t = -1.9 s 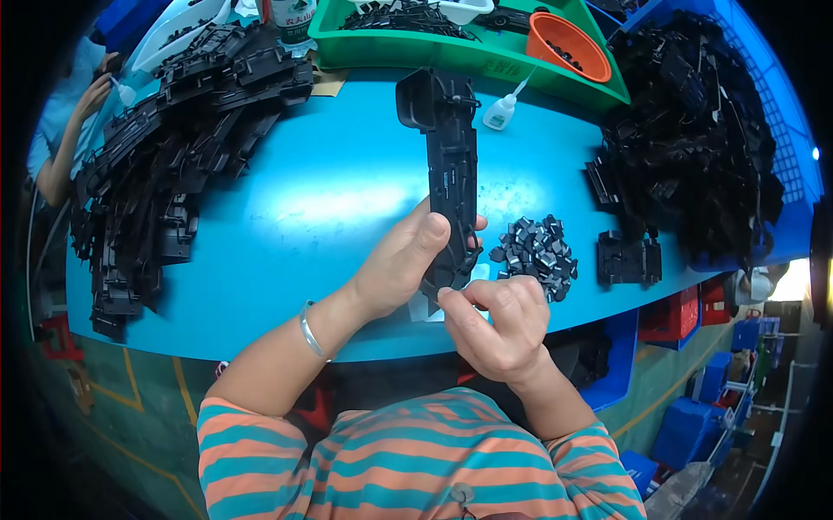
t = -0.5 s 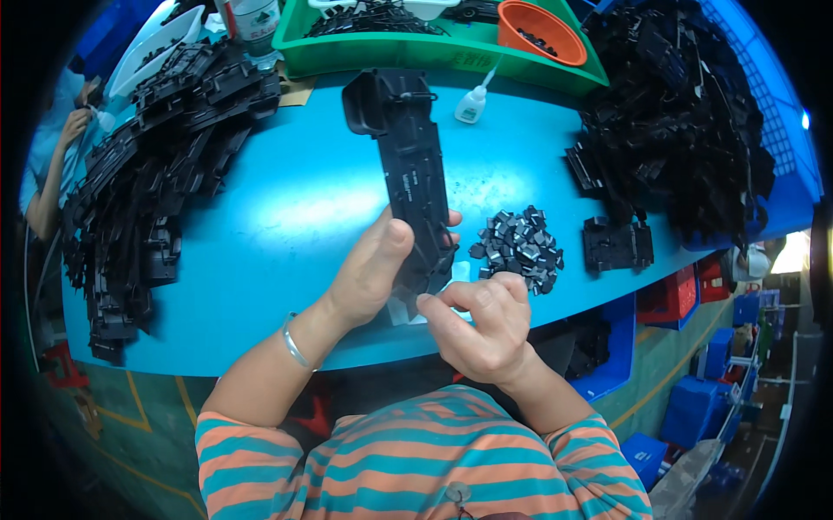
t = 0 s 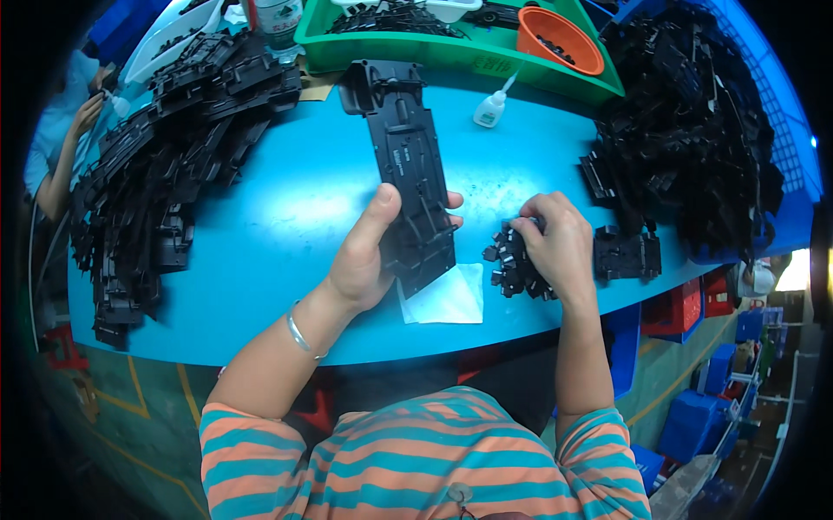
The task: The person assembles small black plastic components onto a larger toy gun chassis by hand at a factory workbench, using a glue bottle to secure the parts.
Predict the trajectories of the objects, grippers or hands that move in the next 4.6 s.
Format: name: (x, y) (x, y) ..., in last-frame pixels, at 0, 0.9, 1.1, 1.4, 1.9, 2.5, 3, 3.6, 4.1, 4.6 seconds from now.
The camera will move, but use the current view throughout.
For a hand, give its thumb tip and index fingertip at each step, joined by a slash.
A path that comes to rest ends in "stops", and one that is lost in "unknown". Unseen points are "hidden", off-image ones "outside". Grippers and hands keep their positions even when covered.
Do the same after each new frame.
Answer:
black plastic chassis: (407, 175) (413, 182) (415, 184) (417, 184) (419, 184) (415, 187) (418, 186) (422, 193) (425, 192) (430, 191)
small black plastic clip: hidden (464, 311) (461, 306) (466, 309) (471, 310) (511, 293) (503, 296) (469, 285) (464, 283) (459, 287)
right hand: (522, 221)/(529, 219) (480, 318)/(479, 313) (477, 311)/(475, 308) (480, 312)/(482, 311) (483, 314)/(488, 314) (517, 290)/(514, 295) (508, 295)/(508, 291) (482, 293)/(487, 285) (480, 296)/(480, 287) (476, 295)/(476, 285)

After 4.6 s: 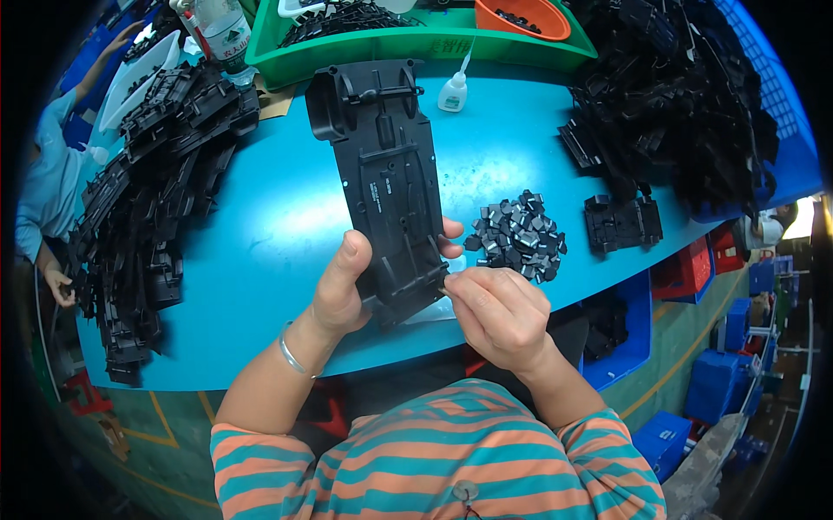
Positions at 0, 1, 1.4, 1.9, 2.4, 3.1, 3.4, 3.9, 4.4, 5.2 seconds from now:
black plastic chassis: (389, 190) (383, 173) (115, 175) hidden hidden hidden hidden hidden hidden hidden
black plastic chassis: (622, 222) (622, 222) (624, 221) (622, 229) (435, 239) (339, 206) (354, 211) (357, 212) (366, 211) (367, 206)
small black plastic clip: hidden hidden hidden hidden hidden hidden (490, 258) (456, 302) (453, 305) (458, 300)
left hand: (346, 227)/(442, 209) (337, 195)/(420, 179) (82, 179)/(104, 157) (59, 206)/(64, 240) (458, 266)/(490, 192) (288, 169)/(365, 157) (304, 174)/(379, 166) (312, 172)/(386, 167) (321, 175)/(395, 172) (304, 175)/(389, 158)
right hand: (462, 288)/(456, 279) (477, 281)/(483, 274) (598, 221)/(603, 210) (635, 223)/(640, 214) (493, 151)/(492, 142) (498, 263)/(507, 254) (500, 263)/(494, 253) (481, 307)/(470, 296) (475, 311)/(464, 303) (472, 303)/(473, 299)

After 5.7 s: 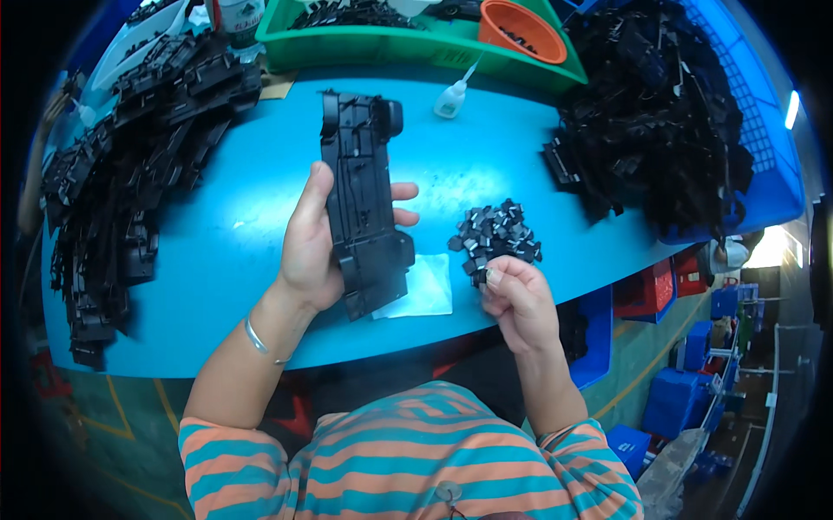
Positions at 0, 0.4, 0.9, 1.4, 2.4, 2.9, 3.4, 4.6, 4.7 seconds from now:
black plastic chassis: (363, 199) (363, 198) (368, 198) (346, 187) (380, 201) (375, 200) (378, 199) (385, 193) (386, 193)
small black plastic clip: (483, 281) (489, 271) (439, 294) (473, 285) (402, 223) (406, 302) (394, 300) (385, 297) (385, 297)
left hand: (314, 161)/(390, 160) (317, 157)/(389, 164) (318, 155)/(390, 160) (309, 161)/(367, 173) (350, 177)/(403, 175) (333, 171)/(399, 171) (354, 184)/(395, 171) (367, 207)/(389, 164) (366, 207)/(390, 164)
right hand: (490, 273)/(487, 276) (492, 273)/(489, 274) (454, 296)/(454, 294) (481, 284)/(485, 285) (411, 224)/(407, 223) (414, 300)/(416, 296) (404, 308)/(400, 308) (398, 312)/(393, 308) (398, 312)/(393, 308)

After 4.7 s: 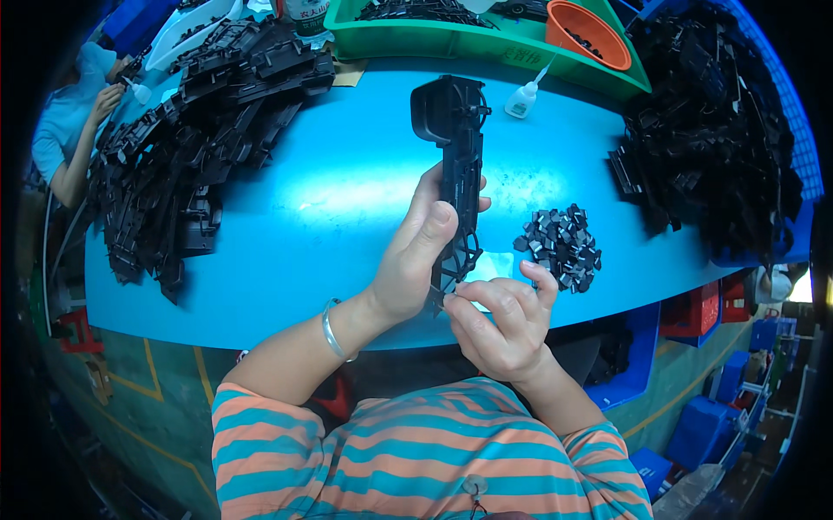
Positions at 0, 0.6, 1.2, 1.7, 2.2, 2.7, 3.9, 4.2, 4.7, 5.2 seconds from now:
black plastic chassis: (461, 188) (440, 179) (430, 176) (424, 176) (426, 177) (430, 179) (418, 172) (417, 172) (420, 171) hidden
small black plastic clip: hidden hidden (435, 288) (433, 289) (434, 291) (436, 292) (521, 303) (520, 310) (527, 294) (546, 283)
left hand: (442, 200)/(464, 161) (439, 211)/(451, 155) (429, 214)/(438, 155) (414, 207)/(429, 150) (411, 204)/(433, 153) (415, 204)/(436, 153) (406, 186)/(428, 147) stops
right hand: (459, 306)/(456, 302) (541, 251)/(544, 235) (463, 296)/(452, 288) (461, 302)/(452, 292) (462, 303)/(453, 294) (466, 301)/(456, 294) (525, 303)/(526, 312) (526, 308)/(528, 318) (533, 296)/(538, 297) (551, 276)/(557, 263)

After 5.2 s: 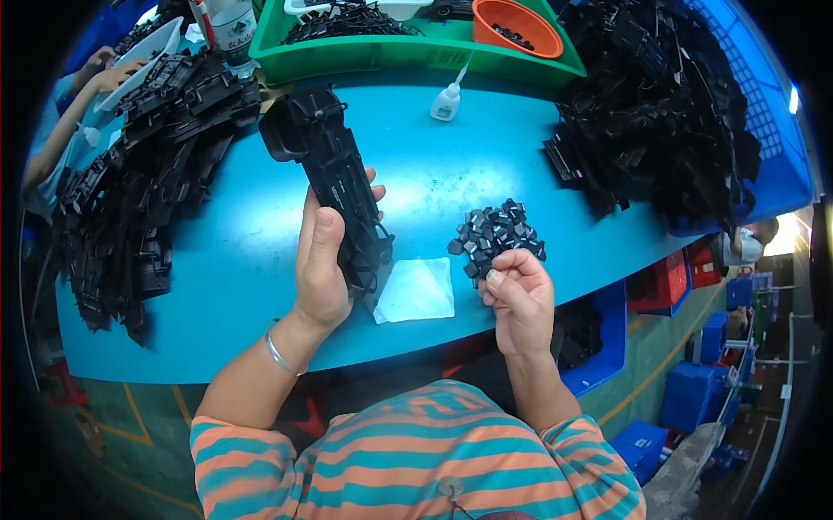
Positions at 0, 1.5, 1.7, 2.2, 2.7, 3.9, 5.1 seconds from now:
black plastic chassis: hidden (347, 186) (347, 186) (348, 185) (361, 199) (372, 200) (379, 201)
small black plastic clip: (487, 282) (439, 303) (443, 307) (462, 295) (482, 281) (395, 311) (385, 314)
right hand: (491, 274)/(496, 261) (452, 304)/(452, 299) (456, 306)/(455, 300) (464, 312)/(452, 303) (488, 280)/(480, 280) (408, 314)/(399, 309) (404, 316)/(391, 310)

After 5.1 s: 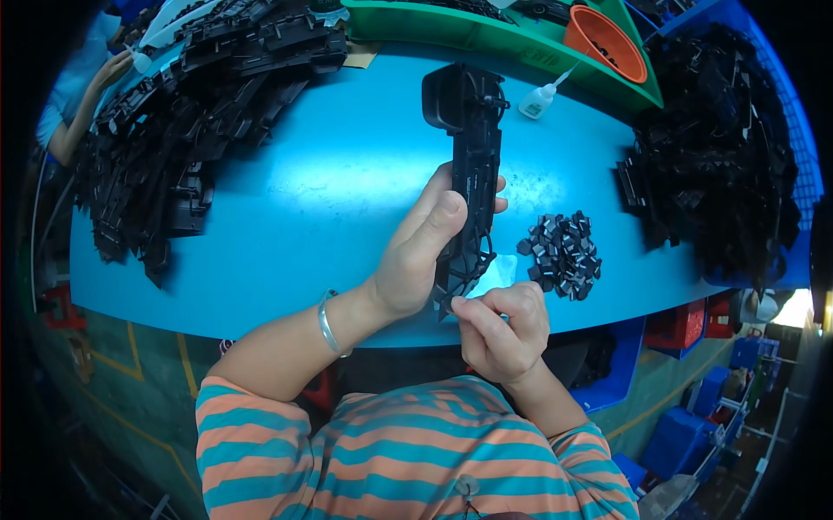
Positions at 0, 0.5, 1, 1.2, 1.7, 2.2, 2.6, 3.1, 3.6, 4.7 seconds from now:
black plastic chassis: (474, 185) (476, 183) (476, 183) (476, 184) (478, 186) (455, 180) (450, 178) (445, 181) (456, 184) (410, 154)
left hand: (451, 187)/(489, 169) (452, 187)/(491, 169) (454, 186)/(491, 168) (453, 187)/(492, 169) (456, 191)/(493, 170) (437, 198)/(468, 155) (429, 196)/(460, 151) (420, 190)/(455, 152) (436, 189)/(465, 154) (378, 134)/(430, 128)
right hand: (463, 306)/(457, 299) (463, 309)/(457, 302) (463, 308)/(457, 304) (464, 306)/(457, 306) (462, 308)/(453, 302) (461, 306)/(458, 298) (461, 308)/(453, 299) (466, 309)/(463, 308) (481, 314)/(474, 312) (599, 230)/(605, 229)

